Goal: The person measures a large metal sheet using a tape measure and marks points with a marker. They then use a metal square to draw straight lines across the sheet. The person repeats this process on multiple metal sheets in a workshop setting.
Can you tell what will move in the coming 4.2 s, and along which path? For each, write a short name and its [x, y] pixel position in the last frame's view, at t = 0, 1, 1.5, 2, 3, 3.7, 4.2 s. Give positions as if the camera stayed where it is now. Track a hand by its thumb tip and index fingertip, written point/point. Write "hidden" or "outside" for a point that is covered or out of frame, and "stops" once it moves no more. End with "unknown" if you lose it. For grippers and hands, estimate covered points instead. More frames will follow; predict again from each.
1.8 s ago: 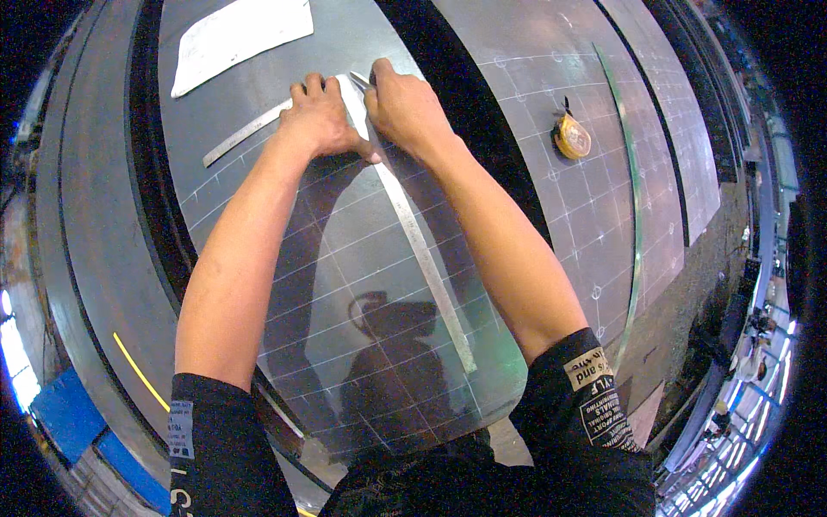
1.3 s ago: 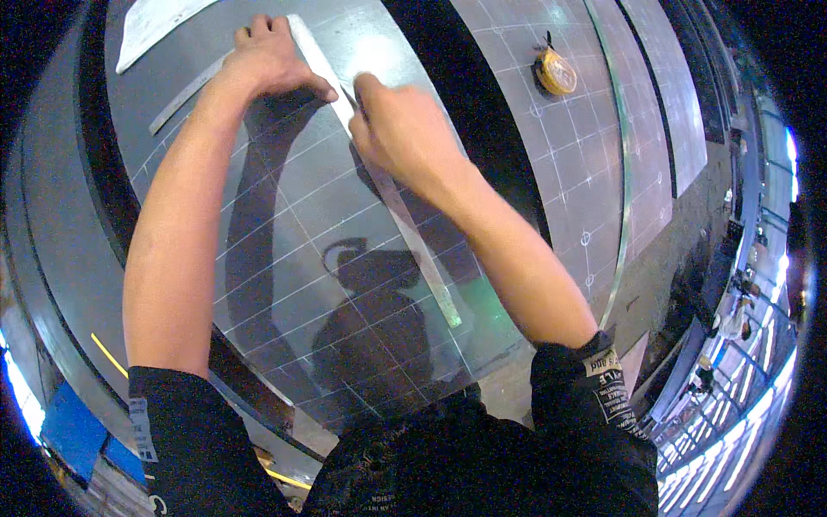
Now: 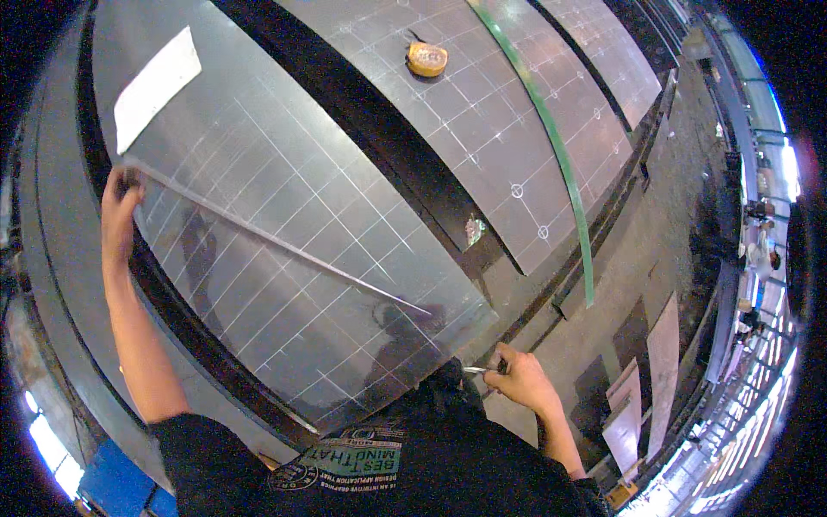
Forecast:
L-shaped metal square: [252, 230] outside [461, 501] outside outside outside outside
white chalk marker: [478, 371] [527, 402] [546, 413] [492, 433] [289, 504] [212, 483] [221, 488]
left hand: [139, 184]/[137, 169] outside outside outside outside outside outside
right hand: [488, 376]/[499, 363] [520, 359]/[517, 359] [545, 418]/[534, 413] [488, 442]/[488, 430] [291, 507]/[284, 501] [217, 487]/[212, 483] [233, 492]/[220, 487]

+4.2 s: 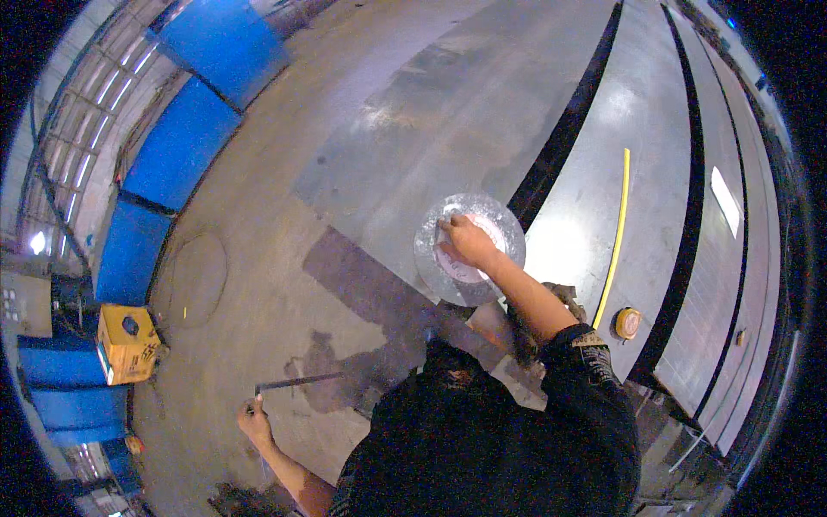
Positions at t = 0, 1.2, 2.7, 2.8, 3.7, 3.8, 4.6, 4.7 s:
L-shaped metal square: [291, 383] [301, 312] hidden hidden [305, 304] [304, 304] [314, 309] [317, 306]
white chalk marker: [445, 225] [448, 232] [454, 220] [481, 211] [485, 203] [486, 206] [467, 221] [468, 223]
left hand: [257, 396]/[259, 407] [288, 312]/[285, 316] [315, 292]/[307, 294] [315, 287]/[307, 290] [303, 306]/[294, 306] [302, 305]/[292, 306] [309, 299]/[303, 296] [312, 296]/[306, 293]
right hand: [443, 246]/[442, 223] [439, 243]/[460, 231] [457, 219]/[479, 211] [461, 217]/[484, 207] [459, 209]/[482, 205] [461, 210]/[484, 205] [442, 231]/[457, 225] [450, 234]/[465, 232]

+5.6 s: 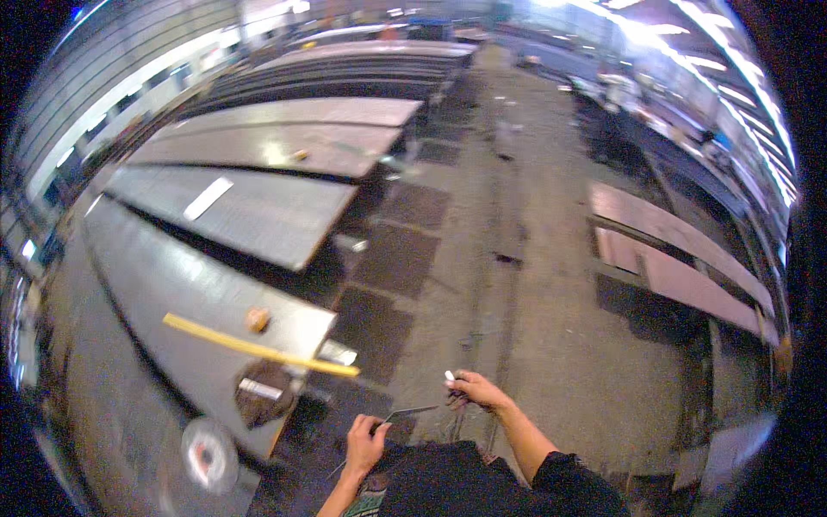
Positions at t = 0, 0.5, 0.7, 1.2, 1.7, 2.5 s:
L-shaped metal square: [403, 412] [454, 327] [441, 296] [418, 231] [349, 215] [268, 213]
white chalk marker: [451, 379] [512, 331] [504, 315] [489, 276] [446, 233] [317, 221]
left hand: [384, 425]/[378, 424] [413, 322]/[406, 321] [404, 279]/[399, 280] [370, 206]/[366, 211] [293, 205]/[284, 208] [234, 211]/[231, 210]
right hand: [447, 383]/[443, 383] [506, 327]/[509, 333] [493, 308]/[500, 318] [475, 275]/[483, 280] [438, 237]/[446, 234] [312, 224]/[318, 220]

